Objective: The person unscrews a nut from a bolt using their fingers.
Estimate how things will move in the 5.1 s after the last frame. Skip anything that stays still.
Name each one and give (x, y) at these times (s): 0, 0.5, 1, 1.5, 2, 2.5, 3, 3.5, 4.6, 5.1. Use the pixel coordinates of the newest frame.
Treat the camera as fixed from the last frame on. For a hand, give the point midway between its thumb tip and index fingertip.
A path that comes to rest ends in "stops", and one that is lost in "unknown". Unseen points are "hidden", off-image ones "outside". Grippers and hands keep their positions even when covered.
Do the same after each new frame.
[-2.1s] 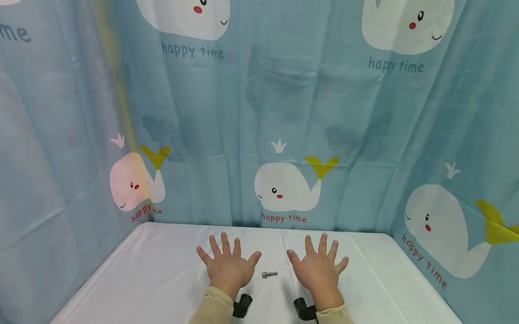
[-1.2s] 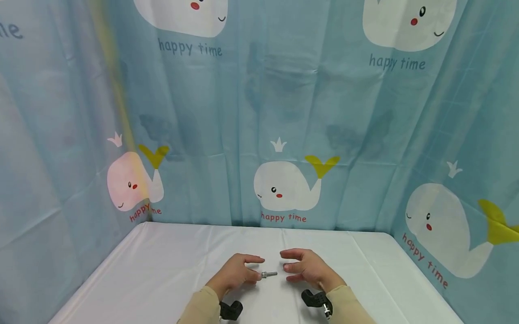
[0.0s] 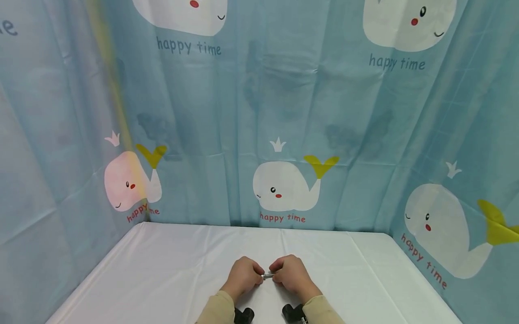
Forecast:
silver metal bolt: (268, 276) (268, 274) (267, 260) stops
small silver nut: (264, 276) (264, 275) (263, 260) (264, 259) (266, 260) stops
left hand: (258, 281) (257, 279) (258, 263) (260, 263) stops
right hand: (267, 279) (267, 276) (266, 260) (267, 258) (261, 257) (259, 263) (261, 259) stops

